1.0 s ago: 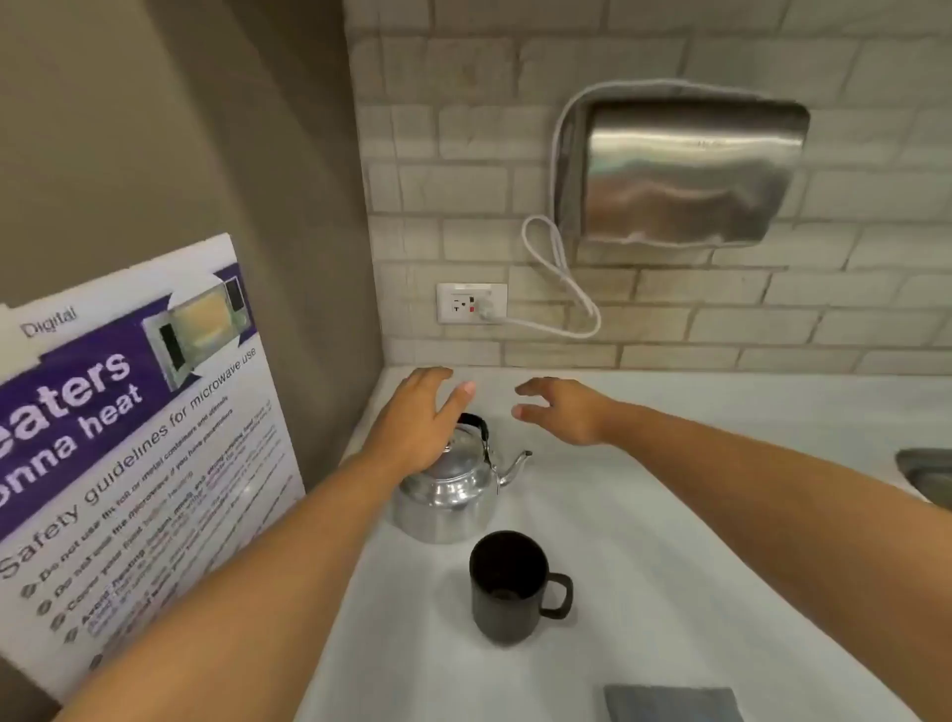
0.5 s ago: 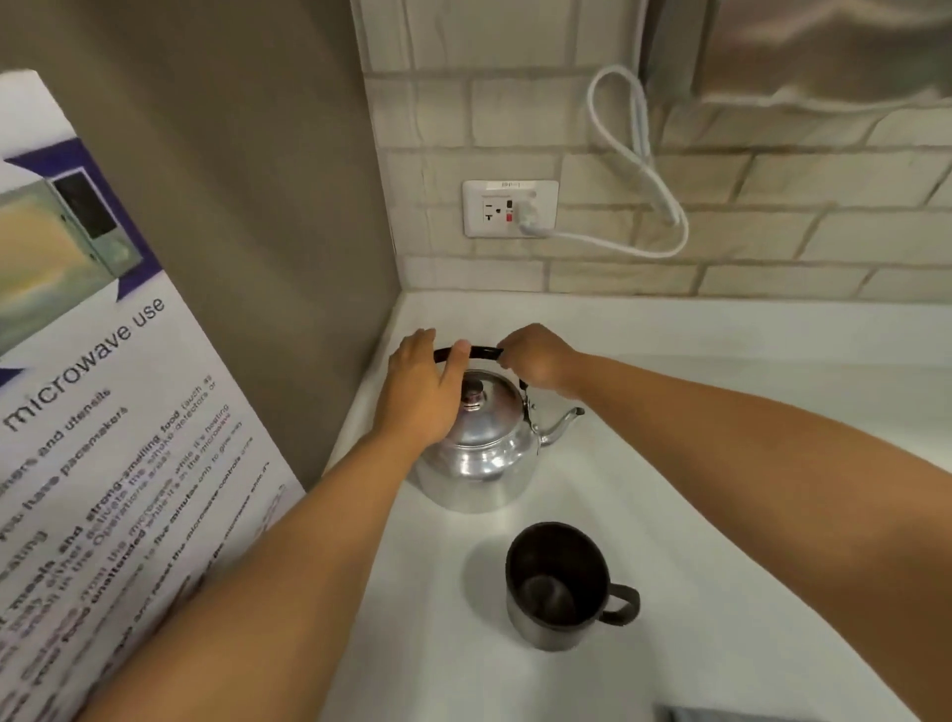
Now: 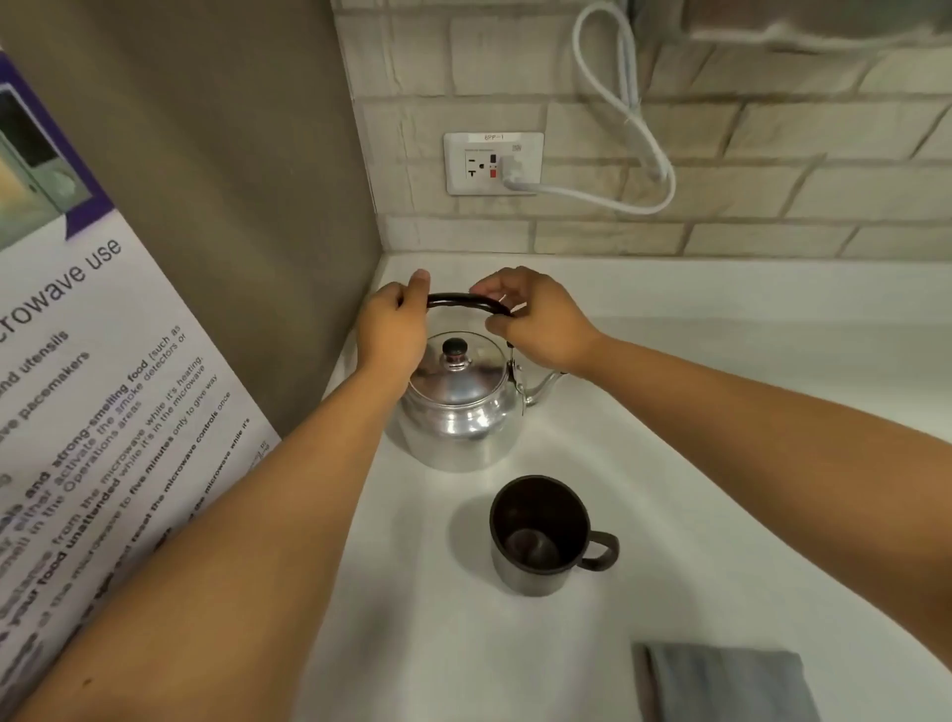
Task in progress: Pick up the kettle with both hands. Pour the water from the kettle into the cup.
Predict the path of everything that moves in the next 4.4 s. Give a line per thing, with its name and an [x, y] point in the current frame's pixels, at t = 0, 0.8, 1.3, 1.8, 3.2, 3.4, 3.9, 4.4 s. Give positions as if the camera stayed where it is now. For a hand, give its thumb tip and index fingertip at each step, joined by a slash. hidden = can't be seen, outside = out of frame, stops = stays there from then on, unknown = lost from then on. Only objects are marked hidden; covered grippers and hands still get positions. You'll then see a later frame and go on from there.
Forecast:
silver kettle with black handle: [460, 402] [419, 429] [408, 451] [432, 430] [436, 401] [431, 410] [417, 451] [434, 418]
left hand: [418, 268]/[417, 314] [401, 232]/[380, 276] [451, 273]/[420, 308] [510, 293]/[486, 316] [521, 275]/[493, 292] [503, 279]/[477, 300] [444, 272]/[409, 309] [410, 244]/[385, 275]
right hand: [491, 321]/[473, 292] [598, 550]/[598, 586] [624, 545]/[627, 578] [624, 544]/[625, 579] [626, 543]/[629, 576] [627, 543]/[628, 577] [628, 548]/[626, 576] [595, 394]/[597, 389]

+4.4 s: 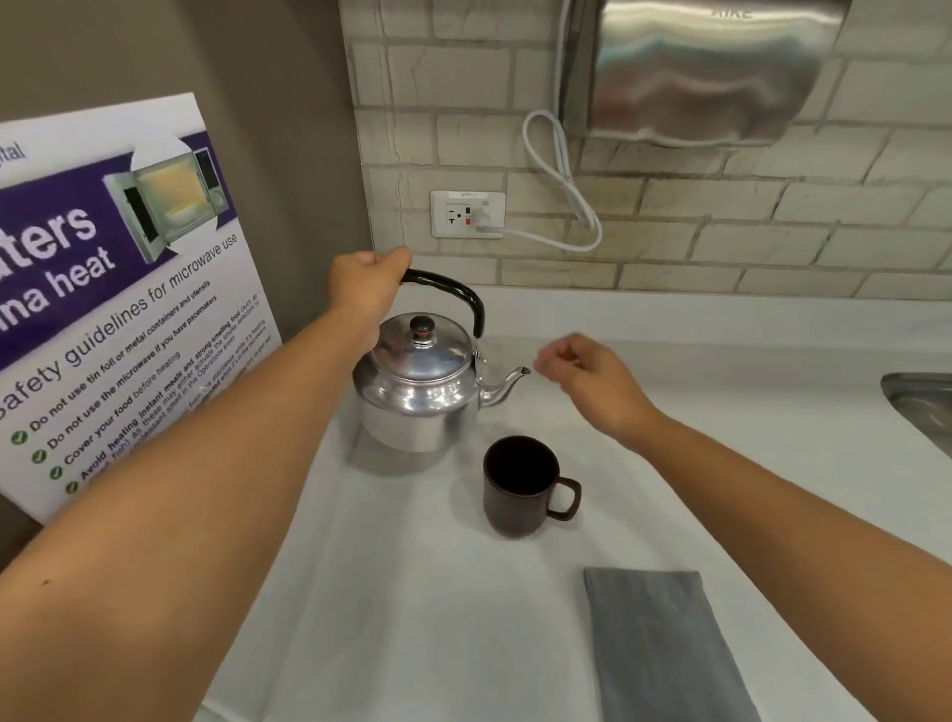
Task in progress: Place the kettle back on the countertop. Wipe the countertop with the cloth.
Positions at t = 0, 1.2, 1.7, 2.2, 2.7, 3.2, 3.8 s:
silver kettle with black handle: [419, 384] [435, 392] [437, 399] [435, 395] stops
gray cloth: [663, 652] [663, 652] [663, 652] [663, 652] [663, 652] [616, 509] [439, 526]
left hand: [407, 256]/[390, 272] [394, 304]/[403, 304] [395, 325]/[402, 324] [403, 313]/[384, 312] [449, 453]/[429, 417] [424, 596]/[408, 537] [377, 588]/[381, 548]
right hand: [535, 360]/[538, 361] [465, 309]/[466, 303] [469, 326]/[476, 340] [485, 320]/[496, 340] [625, 490]/[609, 474] [586, 520]/[585, 475] [395, 548]/[404, 497]

